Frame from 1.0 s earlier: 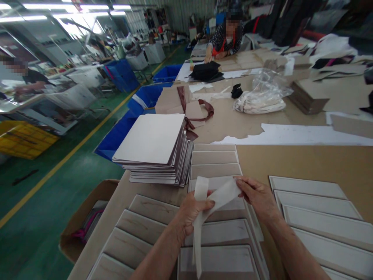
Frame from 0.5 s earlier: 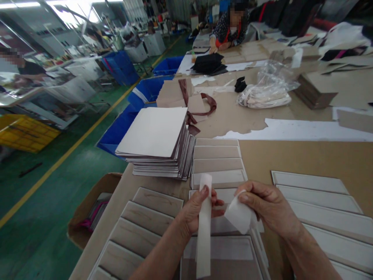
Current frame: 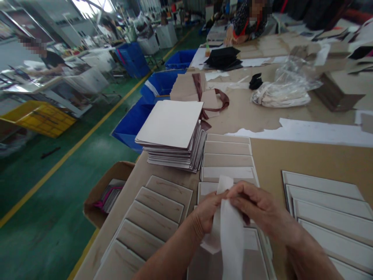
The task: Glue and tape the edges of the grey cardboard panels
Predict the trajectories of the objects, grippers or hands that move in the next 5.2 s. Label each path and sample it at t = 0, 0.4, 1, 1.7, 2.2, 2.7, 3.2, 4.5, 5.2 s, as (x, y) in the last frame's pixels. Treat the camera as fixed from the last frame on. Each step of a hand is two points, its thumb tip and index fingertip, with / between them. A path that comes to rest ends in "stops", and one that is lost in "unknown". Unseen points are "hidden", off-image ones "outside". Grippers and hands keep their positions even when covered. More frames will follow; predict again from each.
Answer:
white tape strip: (232, 236) (224, 218) (238, 188) (239, 205) (231, 173) (226, 159) (225, 159) (225, 159) (230, 159)
bunch of white tape strips: (216, 222) (243, 232) (218, 236) (214, 201) (197, 194) (205, 189) (207, 186) (193, 184) (190, 183)
left hand: (230, 192)/(238, 200) (214, 186)/(246, 206) (236, 218)/(231, 210) (236, 215)/(231, 194) (215, 177)/(211, 178) (209, 159)/(207, 157) (206, 158)/(203, 156) (207, 157)/(203, 153) (207, 160)/(210, 158)
right hand: (233, 203)/(231, 210) (234, 185)/(230, 186) (257, 168)/(255, 169) (244, 197)/(242, 206) (255, 165)/(255, 169) (248, 155)/(250, 161) (246, 156)/(248, 162) (245, 157)/(248, 159) (253, 155)/(254, 156)

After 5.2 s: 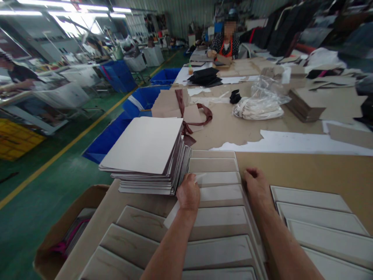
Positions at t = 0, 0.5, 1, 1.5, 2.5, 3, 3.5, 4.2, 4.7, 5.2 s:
bunch of white tape strips: (174, 213) (171, 213) (170, 213) (171, 216) (170, 217) stops
left hand: (193, 181)/(197, 178) (193, 182)/(197, 181) (194, 188)/(198, 183) (200, 198)/(204, 193) (202, 199)/(205, 194) (200, 203)/(203, 187) stops
right hand: (242, 172)/(243, 172) (234, 176)/(235, 173) (238, 175)/(238, 176) (241, 182)/(241, 187) (244, 182)/(241, 185) (245, 182)/(242, 185) (243, 180)/(244, 184) (241, 176)/(239, 174) (236, 175)/(236, 176) (238, 176)/(237, 176)

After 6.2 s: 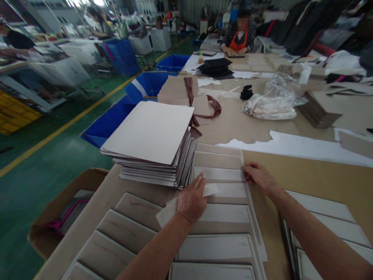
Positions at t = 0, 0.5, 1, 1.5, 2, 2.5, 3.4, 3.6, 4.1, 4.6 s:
white tape strip: hidden hidden hidden hidden hidden hidden (222, 213) (230, 193) (233, 184) (225, 176)
bunch of white tape strips: (170, 211) (170, 211) (169, 212) (175, 203) (172, 201) (203, 174) (199, 191) (207, 206) (198, 197) (190, 196)
left hand: (200, 195)/(206, 179) (200, 195)/(206, 179) (202, 194)/(204, 176) (201, 185)/(203, 175) (199, 183)/(203, 176) (198, 179)/(200, 169) (207, 165)/(207, 169) (228, 182)/(219, 174) (218, 183)/(212, 171) (211, 176)/(204, 173)
right hand: (243, 169)/(244, 170) (241, 172)/(244, 171) (241, 172)/(243, 172) (241, 173)/(243, 171) (233, 171)/(241, 170) (249, 175)/(249, 173) (234, 212)/(234, 217) (245, 189)/(246, 197) (258, 187)/(255, 188) (251, 176)/(254, 183)

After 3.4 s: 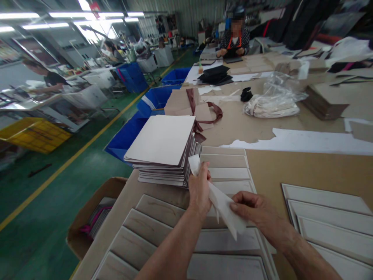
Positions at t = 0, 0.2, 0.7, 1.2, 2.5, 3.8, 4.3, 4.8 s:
white tape strip: (224, 204) (232, 187) (234, 179) (228, 173) (221, 158) stops
bunch of white tape strips: (204, 187) (212, 199) (204, 192) (197, 193) (211, 194) stops
left hand: (209, 164)/(210, 167) (228, 177)/(221, 172) (220, 179)/(215, 170) (215, 174)/(209, 172) (204, 159)/(201, 156) stops
right hand: (233, 201)/(235, 207) (245, 183)/(248, 191) (256, 180)/(256, 183) (250, 172)/(256, 178) (241, 156)/(243, 155) (239, 157)/(242, 154) (239, 158)/(243, 154) (244, 157)/(244, 152)

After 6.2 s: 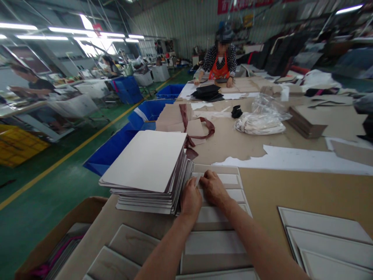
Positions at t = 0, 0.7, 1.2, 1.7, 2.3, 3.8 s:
white tape strip: (224, 179) (216, 178) stops
bunch of white tape strips: (196, 180) (178, 215) (176, 217) (178, 218) (177, 218) (205, 224)
left hand: (195, 187)/(198, 177) (194, 191)/(198, 179) (195, 191)/(195, 179) (193, 191)/(192, 179) (194, 192)/(196, 182) (219, 194)/(222, 198)
right hand: (203, 183)/(198, 182) (225, 189)/(225, 181) (212, 190)/(216, 178) (228, 189)/(230, 179) (211, 191)/(214, 178) (233, 191)/(221, 192)

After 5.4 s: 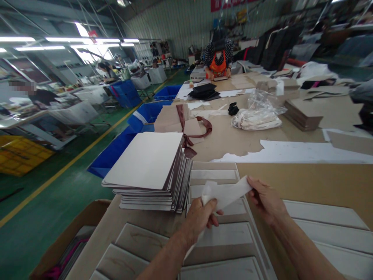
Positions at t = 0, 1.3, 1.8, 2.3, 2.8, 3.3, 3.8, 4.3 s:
white tape strip: (231, 192) (213, 166) (213, 166) (213, 166) (213, 167) (213, 167) (208, 166) (213, 166)
bunch of white tape strips: (204, 204) (203, 205) (205, 202) (205, 204) (205, 204) (195, 161) (184, 190) (181, 189)
left hand: (217, 200)/(220, 214) (195, 168)/(191, 166) (194, 168)/(191, 165) (195, 168)/(192, 165) (195, 168)/(192, 165) (195, 168)/(196, 166) (198, 169)/(200, 170) (196, 171)/(198, 171)
right hand: (247, 178)/(249, 186) (231, 163)/(234, 163) (230, 165)/(233, 163) (231, 166)/(234, 163) (232, 166)/(234, 163) (231, 165)/(229, 165) (222, 170)/(217, 168) (234, 173)/(230, 169)

